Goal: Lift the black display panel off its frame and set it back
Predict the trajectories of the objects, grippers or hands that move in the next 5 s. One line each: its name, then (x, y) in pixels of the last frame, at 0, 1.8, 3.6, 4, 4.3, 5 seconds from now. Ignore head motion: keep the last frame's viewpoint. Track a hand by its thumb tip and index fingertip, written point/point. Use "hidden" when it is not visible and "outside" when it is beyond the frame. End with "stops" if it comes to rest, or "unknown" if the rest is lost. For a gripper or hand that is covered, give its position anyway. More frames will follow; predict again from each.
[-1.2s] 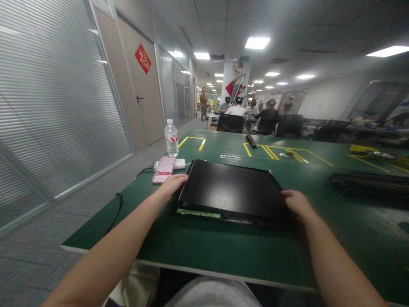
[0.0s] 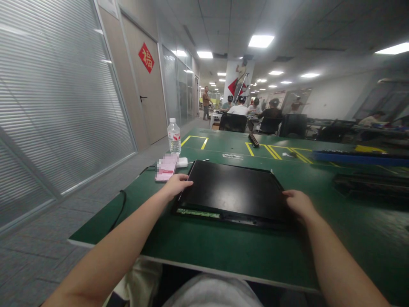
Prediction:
black display panel: (233, 188) (238, 172) (305, 180) (305, 183) stops
left hand: (196, 184)/(193, 181) (185, 170)/(189, 162) (195, 190)/(199, 187) stops
right hand: (289, 201)/(281, 194) (295, 178)/(285, 176) (326, 188)/(333, 187) unknown

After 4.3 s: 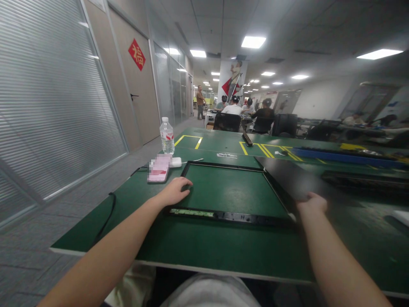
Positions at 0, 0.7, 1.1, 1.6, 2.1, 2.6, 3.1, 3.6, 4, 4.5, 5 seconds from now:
black display panel: (296, 182) (297, 182) (296, 181) (278, 174) (258, 167) (240, 173) (226, 176) (225, 176) (219, 177) stops
left hand: (190, 191)/(193, 187) (189, 191)/(193, 188) (189, 191)/(195, 187) (189, 186)/(193, 182) (185, 170)/(185, 166) (178, 167)/(186, 166) (177, 170)/(183, 160) (176, 172)/(181, 159) (173, 171)/(177, 158) (175, 172)/(178, 160) (177, 173)/(178, 162)

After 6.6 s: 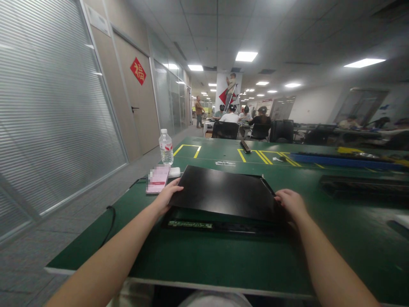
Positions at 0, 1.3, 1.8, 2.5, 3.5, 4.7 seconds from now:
left hand: (185, 189)/(188, 178) (188, 190)/(187, 182) (188, 191)/(188, 181) (188, 191)/(187, 181) (185, 190)/(188, 181) (186, 198)/(185, 192)

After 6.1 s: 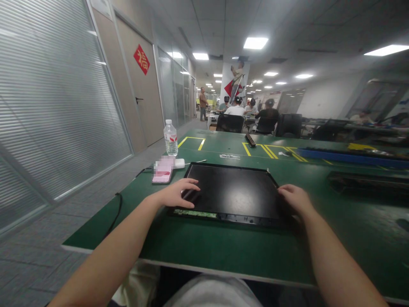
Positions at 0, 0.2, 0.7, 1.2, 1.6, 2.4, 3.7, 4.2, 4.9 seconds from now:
left hand: (193, 207)/(200, 192) (189, 209)/(200, 191) (189, 209)/(202, 193) (191, 190)/(194, 184) (182, 190)/(189, 187) (180, 187)/(188, 182) (186, 178)/(186, 169) (190, 184)/(187, 173) (191, 182)/(190, 171)

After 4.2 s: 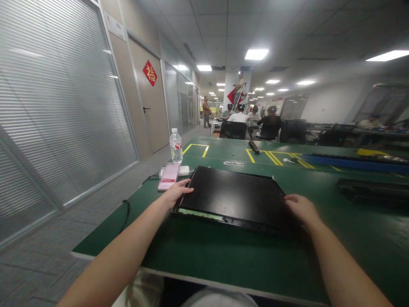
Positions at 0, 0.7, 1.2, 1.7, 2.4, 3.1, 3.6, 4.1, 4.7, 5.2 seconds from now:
black display panel: (235, 194) (234, 192) (234, 192) (235, 193) (238, 187) (248, 185) (270, 178) (312, 183) (310, 188) (309, 191)
left hand: (195, 191)/(191, 180) (195, 189)/(194, 178) (194, 189)/(193, 177) (195, 188)/(195, 176) (195, 184)/(196, 168) (190, 179)/(192, 168) (197, 185)/(196, 179) (200, 198)/(200, 189) (201, 202)/(202, 192) (200, 202)/(202, 193)
right hand: (287, 202)/(284, 200) (286, 202)/(282, 200) (286, 202)/(282, 200) (286, 202)/(282, 201) (287, 197)/(285, 200) (297, 189)/(293, 188) (312, 189)/(313, 187) (332, 196)/(345, 197) unknown

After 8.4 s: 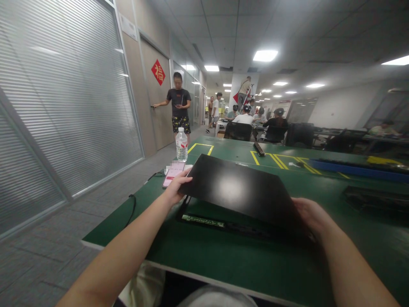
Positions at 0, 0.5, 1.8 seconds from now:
left hand: (193, 180)/(197, 168) (190, 181)/(192, 169) (198, 188)/(198, 178)
right hand: (290, 202)/(287, 201) (295, 198)/(290, 194) (299, 197)/(294, 200)

